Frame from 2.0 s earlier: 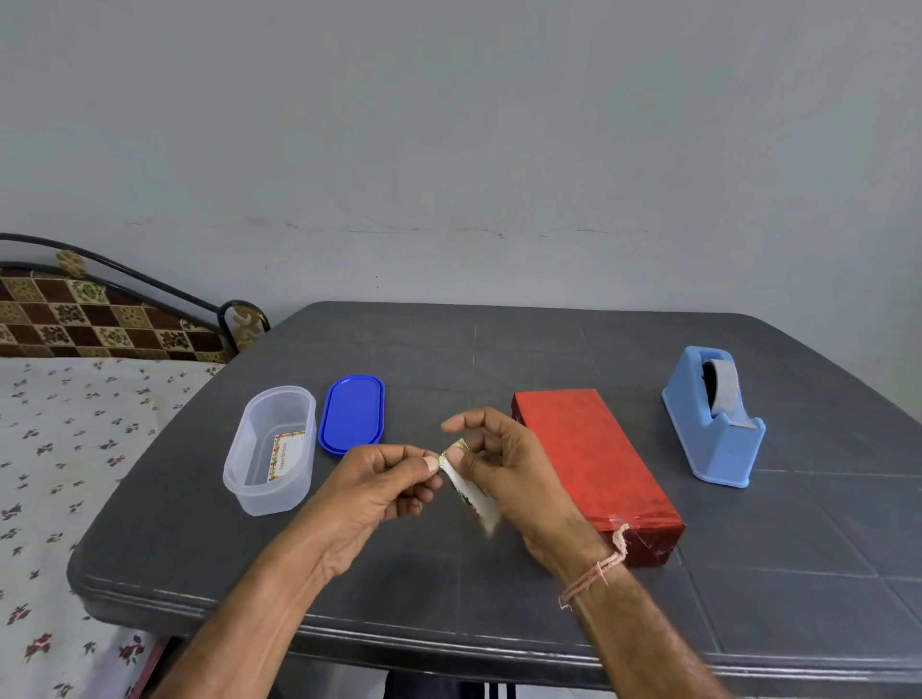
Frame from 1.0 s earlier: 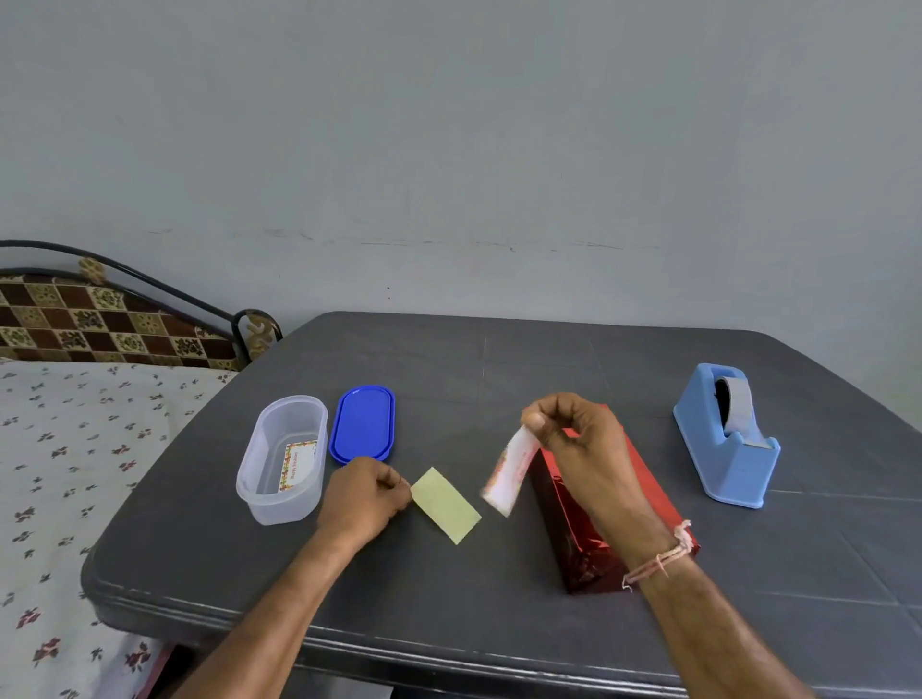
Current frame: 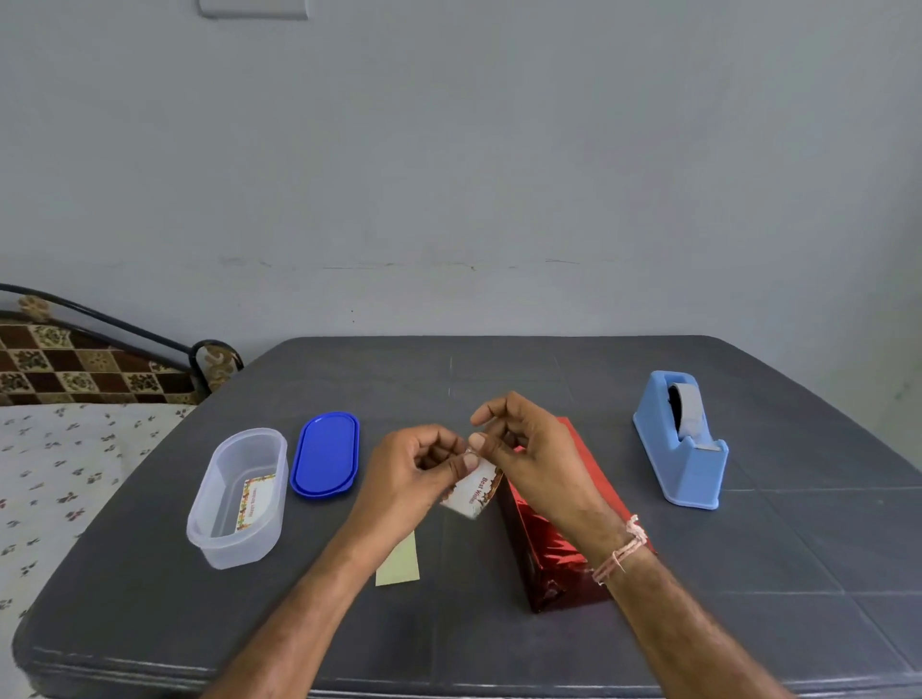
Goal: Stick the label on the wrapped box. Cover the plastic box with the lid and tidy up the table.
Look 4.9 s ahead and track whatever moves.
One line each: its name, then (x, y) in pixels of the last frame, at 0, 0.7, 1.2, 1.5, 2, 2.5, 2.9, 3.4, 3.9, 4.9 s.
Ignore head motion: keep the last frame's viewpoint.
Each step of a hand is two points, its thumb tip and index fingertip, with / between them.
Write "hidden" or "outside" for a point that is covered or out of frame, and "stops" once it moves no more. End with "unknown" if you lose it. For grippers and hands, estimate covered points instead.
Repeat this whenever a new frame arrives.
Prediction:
white gift label with floral border: (473, 490) (544, 434) (537, 431) (534, 427) (524, 439) (525, 441) (523, 444) (529, 447) stops
left hand: (479, 455)/(474, 458) (517, 443)/(516, 448) (505, 432)/(509, 442) (506, 432)/(505, 450) (496, 438)/(491, 455) (501, 439)/(494, 454) (503, 445)/(494, 457) (501, 451)/(508, 440) (502, 455)/(500, 440) (258, 407)/(229, 395)
right hand: (473, 436)/(477, 422) (557, 440)/(566, 447) (564, 433)/(565, 450) (563, 425)/(585, 413) (556, 429)/(561, 428) (560, 431)/(556, 432) (557, 434)/(552, 435) (561, 443)/(550, 435) (555, 444)/(557, 435) (380, 434)/(413, 415)

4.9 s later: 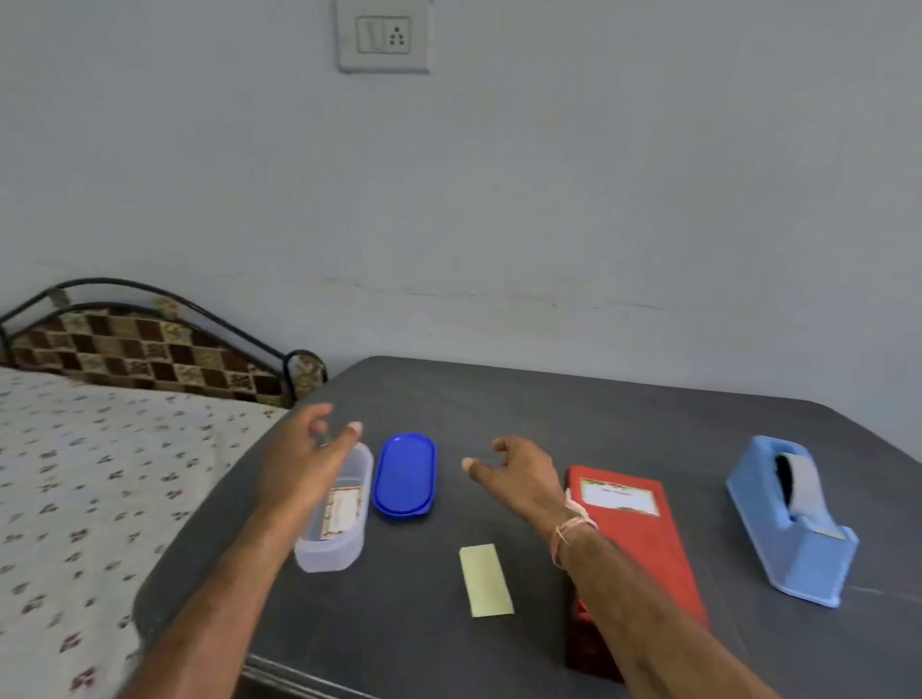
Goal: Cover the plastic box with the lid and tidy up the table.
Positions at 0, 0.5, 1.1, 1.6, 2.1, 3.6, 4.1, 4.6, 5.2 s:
white gift label with floral border: (619, 497) (619, 497) (619, 497) (619, 497) (619, 497) (619, 497) (619, 497) (626, 498) (491, 396)
red wrapped gift box: (637, 555) (637, 555) (637, 555) (637, 555) (637, 555) (637, 555) (637, 555) (634, 564) (491, 433)
clear plastic container: (337, 512) (331, 497) (373, 485) (376, 487) (383, 494) (381, 569) (366, 536) stops
blue oval lid: (406, 474) (398, 482) (398, 437) (397, 446) (410, 472) (382, 505) (355, 500) stops
left hand: (360, 422)/(334, 406) (299, 489)/(299, 510) (340, 473)/(362, 471) (365, 457)/(388, 444) (382, 457)/(404, 454) (353, 485)/(360, 516) (349, 476)/(331, 445) (641, 597)/(625, 567) (487, 447)/(475, 437)
right hand: (465, 463)/(495, 447) (402, 468)/(419, 478) (392, 447)/(397, 450) (391, 470)/(388, 437) (388, 456)/(417, 423) (380, 528)/(383, 490) (371, 505)/(390, 489) (647, 577)/(660, 578) (502, 448)/(512, 432)

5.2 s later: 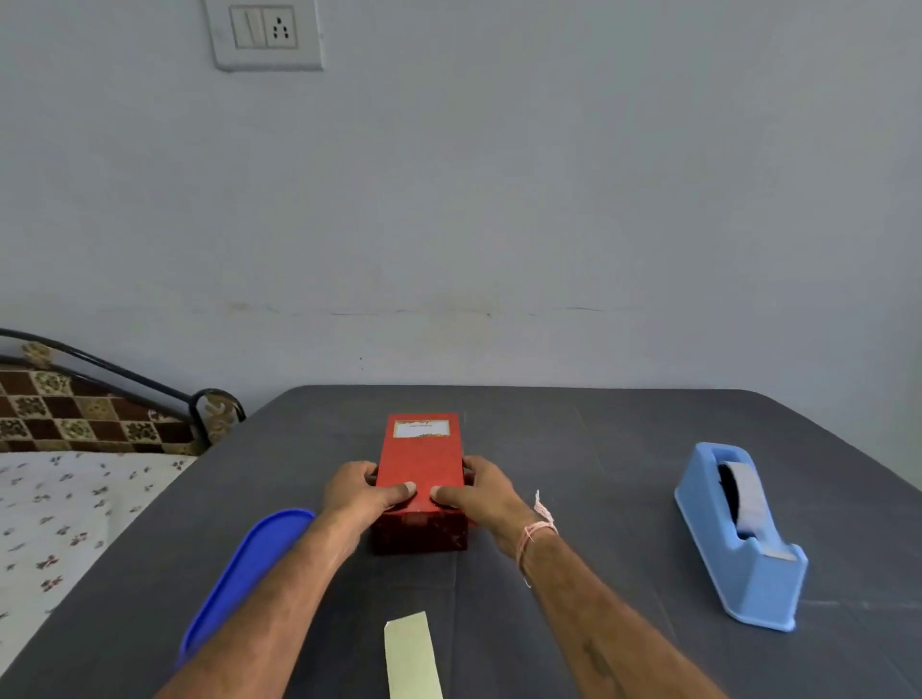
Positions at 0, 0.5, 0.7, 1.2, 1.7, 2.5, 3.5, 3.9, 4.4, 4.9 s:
yellow backing paper: (412, 659) (412, 659) (412, 659) (412, 659) (412, 659) (411, 659) (533, 518) (607, 478) (818, 397) outside
light blue tape dispenser: (740, 533) (740, 533) (740, 533) (735, 531) (917, 604) (911, 595) stops
left hand: (415, 492)/(402, 481) (450, 464)/(419, 424) (596, 508)/(568, 489) (750, 543)/(753, 541) outside (427, 680)/(389, 599) (528, 525)/(535, 509) (592, 466)/(604, 466) (788, 389)/(795, 399) outside
right hand: (429, 494)/(443, 469) (478, 483)/(501, 459) (631, 487)/(657, 451) (802, 550)/(769, 541) outside (481, 640)/(476, 582) (534, 512)/(526, 504) (609, 466)/(601, 444) (784, 374)/(789, 386) outside

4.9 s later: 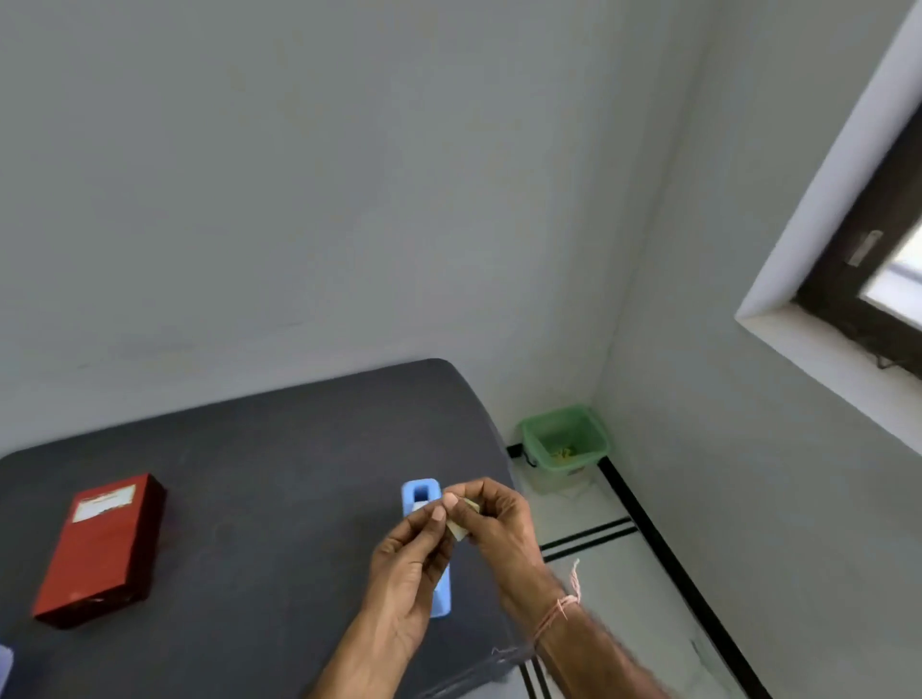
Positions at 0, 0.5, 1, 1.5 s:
yellow backing paper: (461, 519) (595, 466) hidden hidden
left hand: (447, 522)/(452, 510) (579, 472)/(577, 465) (574, 406)/(577, 409) (590, 365)/(592, 365)
right hand: (445, 503)/(445, 505) (573, 470)/(573, 461) (572, 398)/(568, 406) (589, 358)/(588, 363)

